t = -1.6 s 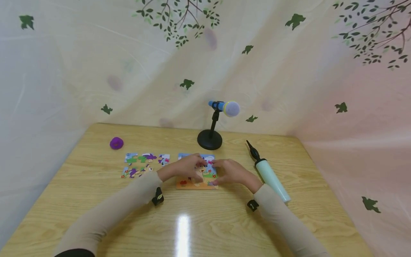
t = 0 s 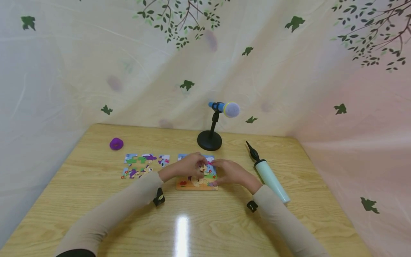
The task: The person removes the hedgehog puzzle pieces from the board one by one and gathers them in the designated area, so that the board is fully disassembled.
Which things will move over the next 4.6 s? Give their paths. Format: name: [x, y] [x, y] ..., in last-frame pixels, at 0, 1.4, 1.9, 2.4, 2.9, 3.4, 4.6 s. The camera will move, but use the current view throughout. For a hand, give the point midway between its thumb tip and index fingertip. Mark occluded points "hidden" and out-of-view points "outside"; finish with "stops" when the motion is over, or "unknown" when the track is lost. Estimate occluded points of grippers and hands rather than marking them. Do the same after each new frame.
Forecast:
blue and green puzzle edge piece with hedgehog snout: [208, 171] [207, 171] [201, 170] [190, 168] [177, 169] [166, 170] [162, 174]
left hand: [206, 172] [205, 171] [201, 171] [192, 170] [176, 169] [165, 171] [160, 175]

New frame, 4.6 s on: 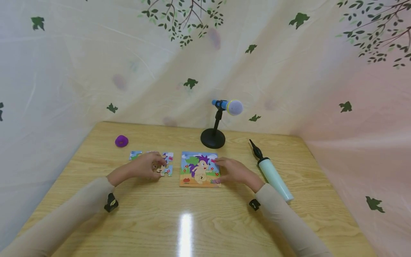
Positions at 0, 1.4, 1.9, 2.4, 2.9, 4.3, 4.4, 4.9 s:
left hand: [164, 172] [164, 172] [177, 171] [189, 178] stops

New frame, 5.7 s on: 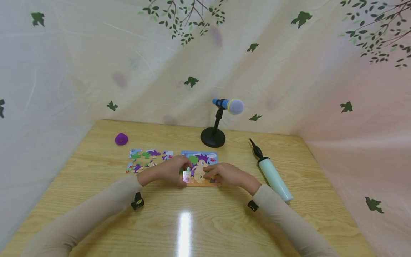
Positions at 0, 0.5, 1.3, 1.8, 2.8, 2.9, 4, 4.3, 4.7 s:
orange puzzle corner piece with red apples: [187, 176] [187, 176] [185, 174] [169, 173] [140, 180] [137, 180] [129, 185] stops
left hand: [190, 177] [191, 176] [189, 175] [172, 174] [143, 179] [140, 180] [132, 187] stops

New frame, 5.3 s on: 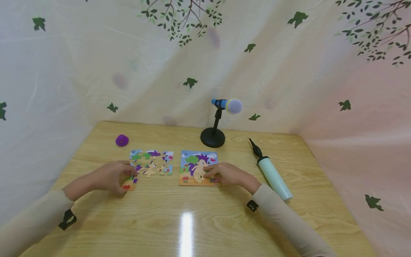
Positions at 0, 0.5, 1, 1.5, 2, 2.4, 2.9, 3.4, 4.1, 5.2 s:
left hand: [133, 186] [148, 174] [174, 175] [193, 177] [196, 178] stops

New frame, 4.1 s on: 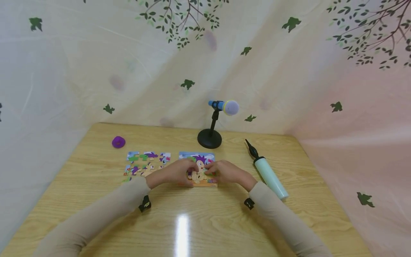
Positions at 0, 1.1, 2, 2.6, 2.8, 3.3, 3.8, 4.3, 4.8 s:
beige and orange puzzle edge piece with hedgehog belly: [196, 178] [197, 178] [194, 176] [178, 174] [171, 175] [158, 179] [148, 184] stops
left hand: [197, 180] [197, 179] [195, 176] [177, 175] [170, 175] [157, 180] [147, 185] [146, 188] [145, 187]

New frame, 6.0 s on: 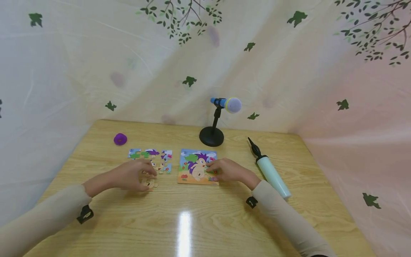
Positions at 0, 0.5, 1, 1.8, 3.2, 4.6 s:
left hand: [154, 183] [180, 178] [201, 179] [209, 177] [208, 177] [206, 177]

